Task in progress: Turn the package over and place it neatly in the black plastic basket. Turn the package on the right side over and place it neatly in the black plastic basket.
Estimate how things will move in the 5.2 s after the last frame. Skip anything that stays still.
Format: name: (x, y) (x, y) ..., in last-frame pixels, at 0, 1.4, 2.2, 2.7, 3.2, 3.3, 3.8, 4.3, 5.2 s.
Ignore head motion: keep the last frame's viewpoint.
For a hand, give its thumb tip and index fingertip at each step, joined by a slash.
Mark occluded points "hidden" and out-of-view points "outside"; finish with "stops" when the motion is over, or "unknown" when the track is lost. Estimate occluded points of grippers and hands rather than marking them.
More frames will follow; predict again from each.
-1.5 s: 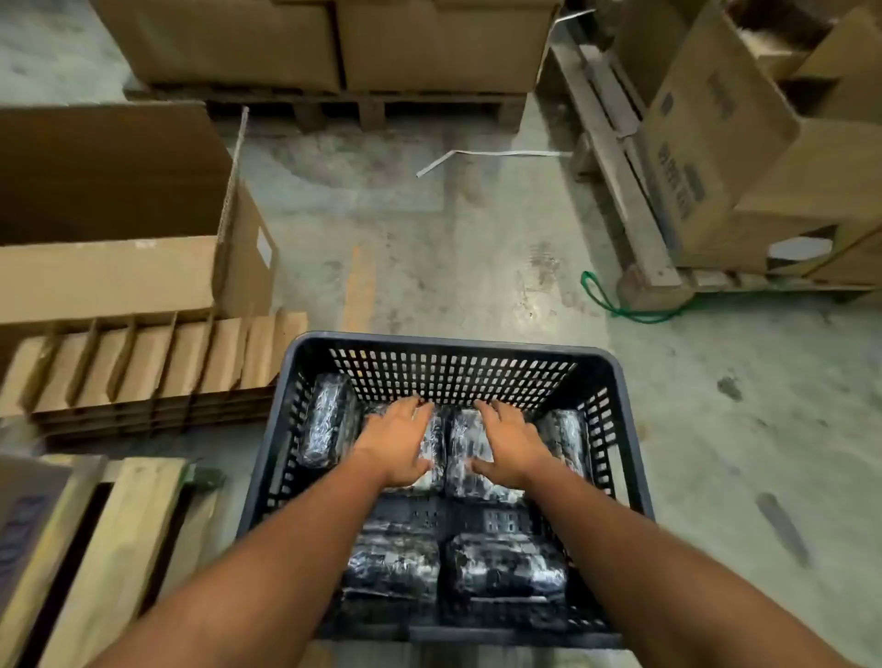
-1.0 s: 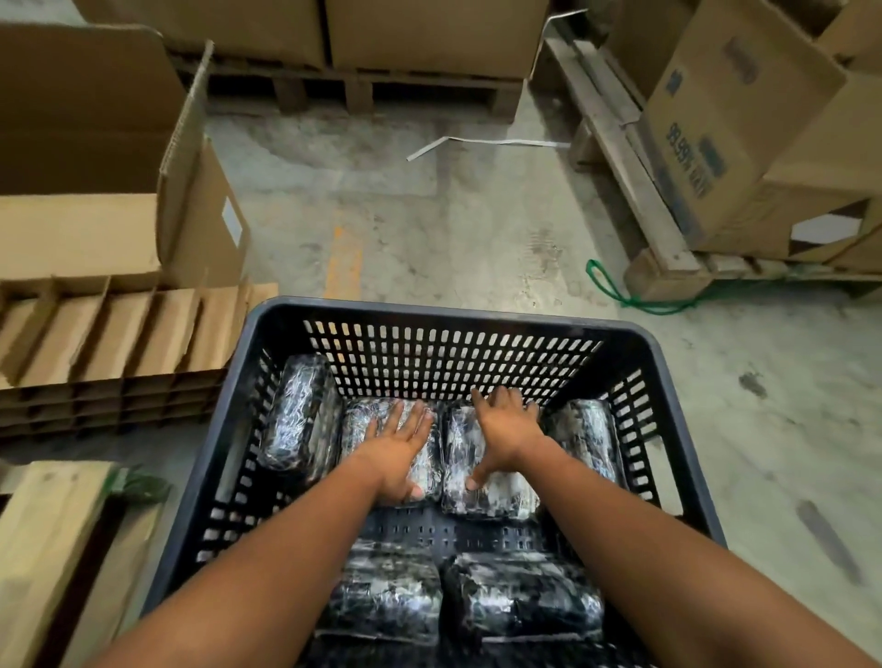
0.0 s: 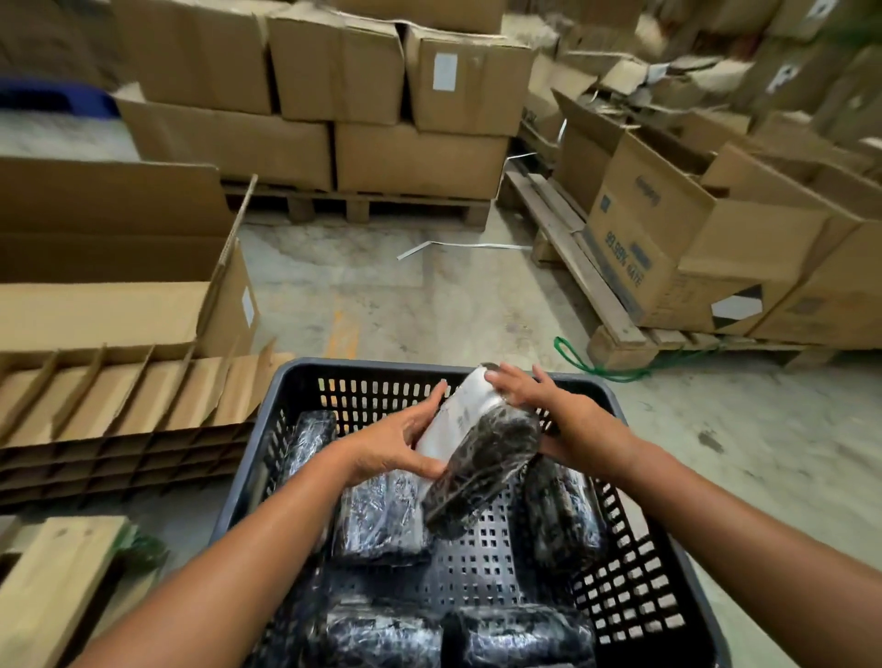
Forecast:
black wrapped package with white label: (475, 448) (491, 488) (487, 489) (486, 509) (506, 532) stops
black wrapped package with white label: (562, 510) (562, 510) (562, 510) (562, 510) (562, 510) (562, 510) (555, 508) (555, 499) (510, 455)
left hand: (454, 481)/(447, 387) (484, 550)/(461, 448) (476, 569)/(460, 466) (443, 556)/(447, 465) (420, 540)/(424, 457) (438, 538)/(438, 453) (505, 560)/(512, 474) (515, 571)/(510, 475) (487, 472)/(470, 389)
right hand: (515, 439)/(489, 371) (481, 558)/(512, 447) (494, 567)/(509, 460) (483, 563)/(503, 462) (454, 506)/(467, 449) (474, 494)/(485, 438) (540, 521)/(566, 462) (552, 497)/(555, 437) (530, 460)/(532, 393)

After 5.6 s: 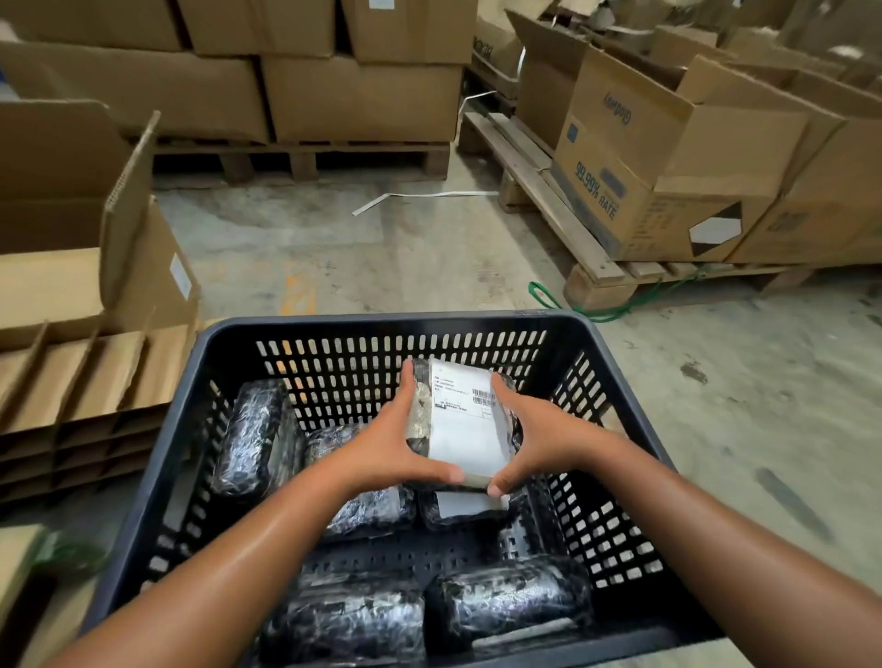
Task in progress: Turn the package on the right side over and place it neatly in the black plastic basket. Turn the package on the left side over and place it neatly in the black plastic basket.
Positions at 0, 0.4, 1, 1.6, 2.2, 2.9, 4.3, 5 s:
black wrapped package with white label: (462, 421) (467, 434) (467, 442) (468, 447) (464, 493) stops
black wrapped package with white label: (510, 602) (510, 602) (510, 602) (507, 606) (511, 537) (464, 408) (470, 422) (470, 427)
black wrapped package with white label: (258, 443) (258, 443) (258, 443) (258, 443) (258, 443) (258, 443) (258, 443) (262, 472)
left hand: (466, 482)/(405, 361) (473, 493)/(414, 385) (467, 498)/(436, 401) (432, 517)/(442, 437) (458, 533)/(490, 489) (418, 399)/(413, 332) (472, 472)/(433, 375) (282, 485)/(279, 387)
right hand: (491, 499)/(497, 373) (491, 502)/(499, 382) (480, 494)/(494, 398) (526, 582)/(502, 517) (531, 529)/(505, 508) (492, 448)/(495, 313) (493, 478)/(496, 364) (326, 491)/(334, 412)

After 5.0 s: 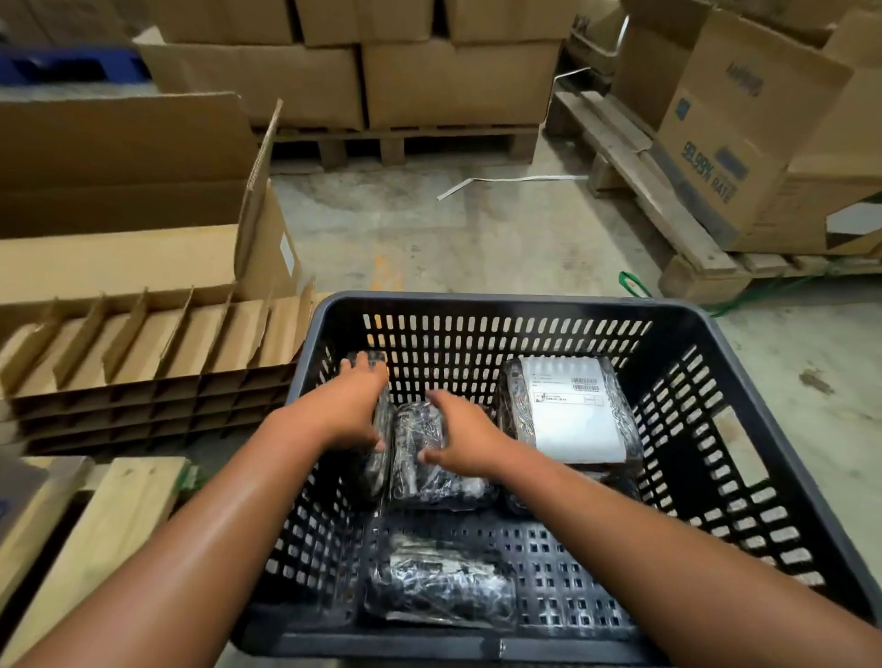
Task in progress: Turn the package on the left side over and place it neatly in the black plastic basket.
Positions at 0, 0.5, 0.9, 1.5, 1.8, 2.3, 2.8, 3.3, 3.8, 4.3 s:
black wrapped package with white label: (438, 457) (428, 433) (428, 432) (440, 380) (477, 356) (493, 346) (511, 253) (466, 335) (453, 410) (445, 416)
black wrapped package with white label: (369, 434) (361, 422) (358, 415) (360, 425) stops
left hand: (383, 449)/(381, 358) (375, 443)/(378, 365) (370, 460)/(385, 362) (409, 405)/(423, 329) (432, 359)/(437, 260) (448, 320)/(448, 250) (495, 298)/(421, 222) (450, 360)/(414, 264) (442, 482)/(405, 334) (437, 484)/(420, 349)
right hand: (419, 460)/(427, 387) (446, 466)/(393, 438) (457, 482)/(393, 464) (468, 403)/(440, 345) (506, 338)/(488, 297) (512, 343)/(513, 252) (533, 313)/(580, 276) (477, 429)/(486, 285) (461, 485)/(477, 360) (454, 482)/(478, 368)

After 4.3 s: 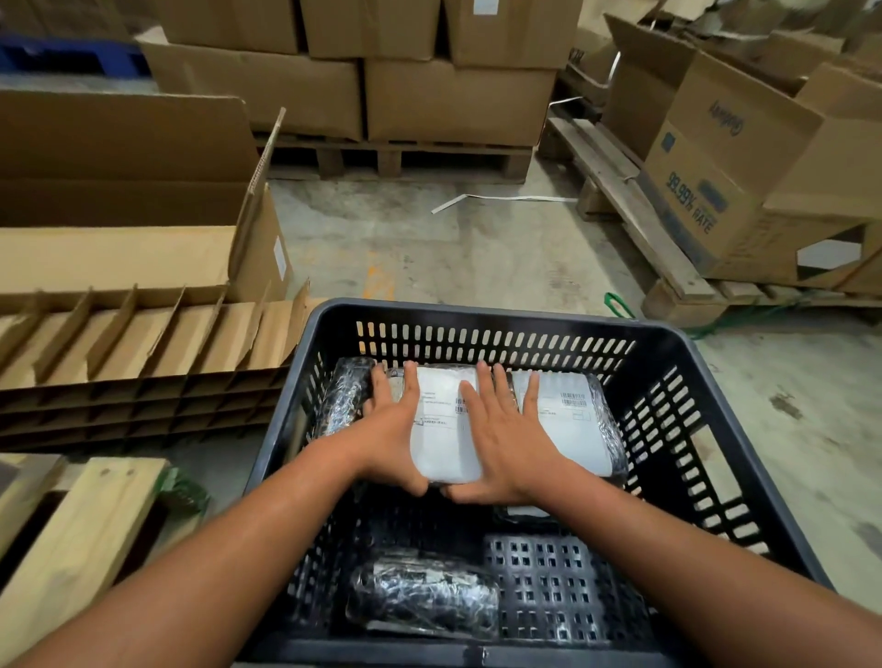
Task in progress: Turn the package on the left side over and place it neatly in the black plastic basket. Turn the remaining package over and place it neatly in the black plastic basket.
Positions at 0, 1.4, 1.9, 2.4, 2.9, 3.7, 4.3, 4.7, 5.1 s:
black wrapped package with white label: (438, 424) (427, 460) stops
black wrapped package with white label: (342, 402) (342, 402) (330, 394) (346, 427) (448, 350) (477, 365) (433, 414) (434, 437) (440, 431)
left hand: (423, 494)/(412, 358) (408, 420)/(415, 351) (340, 376)/(327, 313) (315, 372)/(325, 312) (405, 360)/(424, 326) (449, 380)/(452, 333) (424, 409)/(417, 355) (426, 440)/(422, 383) (403, 502)/(397, 389)
right hand: (440, 492)/(467, 379) (443, 455)/(445, 408) (334, 486)/(331, 379) (383, 421)/(383, 368) (505, 373)/(484, 304) (510, 346)/(505, 303) (438, 501)/(463, 363) (442, 515)/(460, 396) (444, 507)/(467, 398)

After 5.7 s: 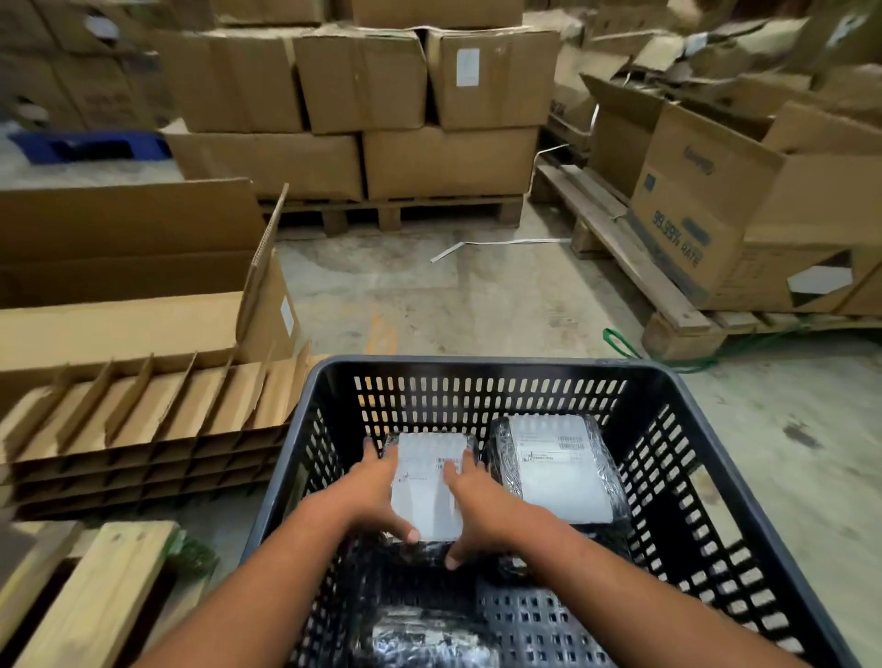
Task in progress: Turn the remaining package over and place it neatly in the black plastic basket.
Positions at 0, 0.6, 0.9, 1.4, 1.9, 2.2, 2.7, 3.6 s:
black wrapped package with white label: (429, 489) (424, 526) stops
black wrapped package with white label: (427, 642) (410, 657) (422, 609) (435, 550) (449, 436) (438, 435) (428, 468) (434, 464)
left hand: (417, 540)/(402, 434) (350, 484)/(365, 455) (327, 473)/(330, 420) (338, 477)/(324, 400) (439, 513)/(398, 351) (436, 508)/(387, 365) (437, 531)/(397, 403) (426, 529)/(414, 411)
right hand: (446, 566)/(450, 447) outside/(394, 599) (454, 643)/(391, 545) (460, 536)/(429, 464) (494, 400)/(484, 354) (471, 441)/(478, 365) (446, 532)/(454, 404) (442, 531)/(458, 415)

